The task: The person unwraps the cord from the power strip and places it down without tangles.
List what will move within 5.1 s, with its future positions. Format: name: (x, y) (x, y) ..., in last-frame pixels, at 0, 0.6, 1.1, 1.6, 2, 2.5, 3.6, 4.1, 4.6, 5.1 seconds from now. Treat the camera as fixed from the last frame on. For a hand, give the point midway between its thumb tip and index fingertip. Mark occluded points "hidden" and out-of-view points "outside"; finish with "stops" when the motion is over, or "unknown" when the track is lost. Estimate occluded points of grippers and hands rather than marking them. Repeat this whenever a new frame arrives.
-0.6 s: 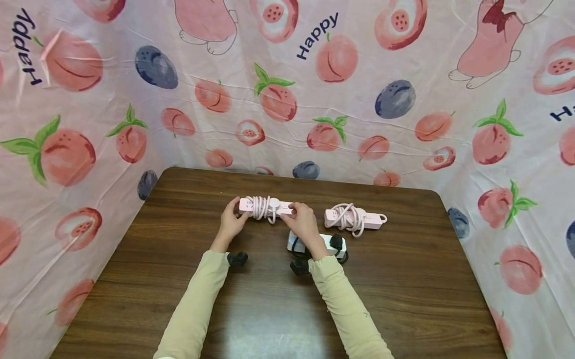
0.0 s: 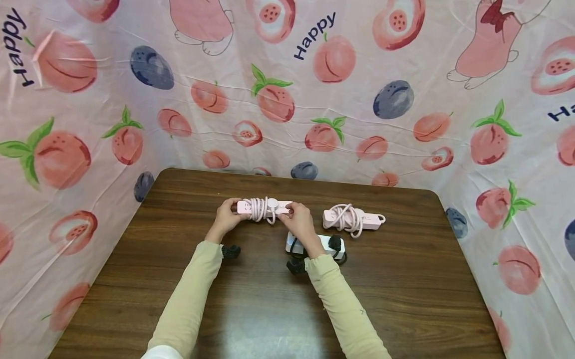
pale pink power strip with cord: (266, 207) (265, 208) (266, 211) (267, 209) (279, 208) (296, 210) (306, 212) stops
left hand: (236, 208) (236, 212) (237, 213) (235, 213) (248, 211) (260, 210) (273, 215) stops
right hand: (273, 212) (273, 211) (276, 208) (279, 204) (289, 202) (300, 203) (307, 210) (308, 216) stops

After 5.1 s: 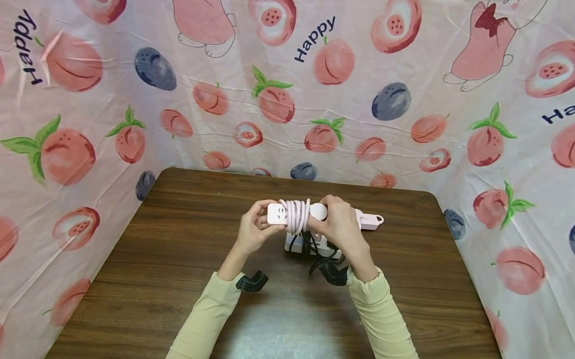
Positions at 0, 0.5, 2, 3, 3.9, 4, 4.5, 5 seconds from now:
pale pink power strip with cord: (304, 214) (304, 215) (291, 198) (294, 203) (285, 197) (288, 199) (298, 208) (308, 217)
left hand: (271, 215) (270, 215) (251, 202) (255, 204) (245, 200) (248, 201) (259, 207) (267, 214)
right hand: (305, 214) (305, 210) (318, 225) (356, 209) (338, 279) (333, 286) (326, 288) (329, 284)

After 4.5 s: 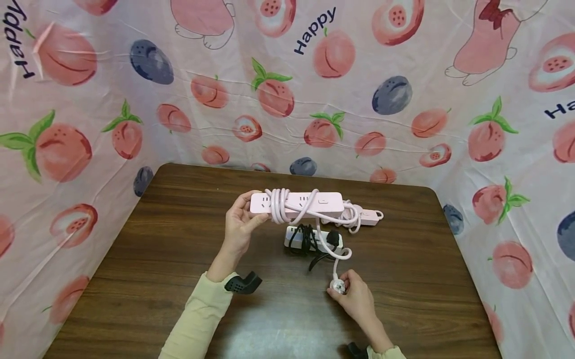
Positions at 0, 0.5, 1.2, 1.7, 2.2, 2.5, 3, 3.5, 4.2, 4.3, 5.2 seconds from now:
pale pink power strip with cord: (296, 204) (307, 214) (308, 215) (309, 217) (309, 217) (303, 213) (296, 203) (292, 209) (283, 196) (283, 200) (276, 192)
left hand: (256, 203) (263, 210) (265, 212) (266, 212) (265, 212) (261, 209) (255, 202) (248, 205) (240, 196) (240, 198) (235, 194)
right hand: (324, 285) (326, 280) (353, 242) (327, 227) (342, 217) (358, 221) (341, 256) (363, 224) (346, 246) (350, 237) (405, 266)

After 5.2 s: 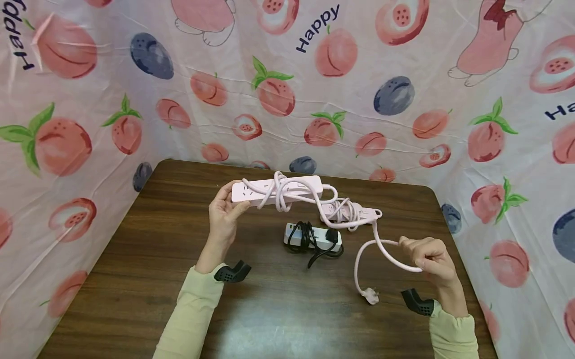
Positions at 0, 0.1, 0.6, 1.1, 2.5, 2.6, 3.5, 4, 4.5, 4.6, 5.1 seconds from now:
pale pink power strip with cord: (277, 189) (274, 187) (269, 184) (270, 189) (266, 182) (267, 182) (273, 194) (269, 187) (278, 206) (278, 206) (282, 213)
left hand: (236, 191) (233, 190) (226, 186) (228, 189) (222, 184) (224, 185) (230, 192) (226, 190) (233, 199) (234, 200) (240, 203)
right hand: (405, 264) (402, 266) (382, 246) (418, 233) (371, 265) (365, 247) (326, 201) (323, 231) (348, 198) (353, 195) (366, 193)

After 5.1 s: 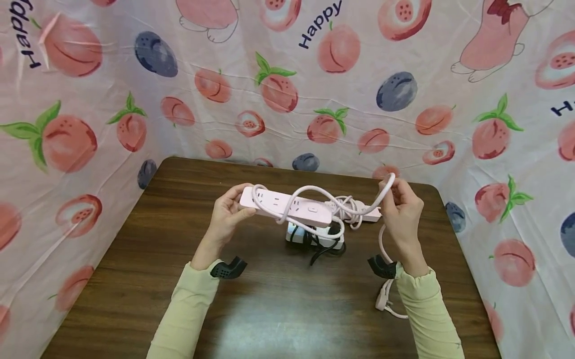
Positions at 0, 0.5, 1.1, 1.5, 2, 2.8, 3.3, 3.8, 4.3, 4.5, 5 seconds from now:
pale pink power strip with cord: (287, 207) (275, 183) (282, 209) (278, 198) (242, 183) (189, 207) (179, 224) (173, 239) (172, 247) (173, 248) (180, 252)
left hand: (245, 197) (235, 184) (242, 199) (239, 193) (205, 186) (154, 211) (144, 229) (136, 244) (137, 251) (138, 252) (148, 263)
right hand: (369, 186) (340, 233) (379, 179) (405, 189) (443, 210) (441, 240) (444, 252) (455, 260) (440, 269) (437, 270) (422, 270)

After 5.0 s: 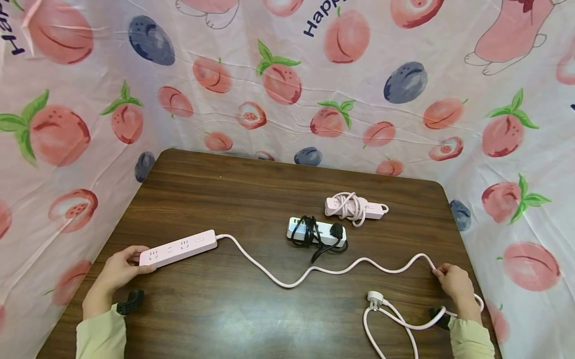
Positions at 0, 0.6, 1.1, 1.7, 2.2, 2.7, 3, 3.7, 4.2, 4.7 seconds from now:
white power strip with black cord: (316, 231) (316, 231) (316, 231) (316, 231) (316, 231) (316, 231) (317, 232) (315, 231) (305, 207) (304, 188)
left hand: (145, 259) (150, 257) (182, 231) (239, 219) (270, 218) (282, 223) (285, 224) (289, 228) (276, 209) (274, 190)
right hand: (425, 271) (421, 269) (407, 257) (387, 241) (342, 221) (328, 219) (328, 220) (328, 218) (333, 201) (331, 181)

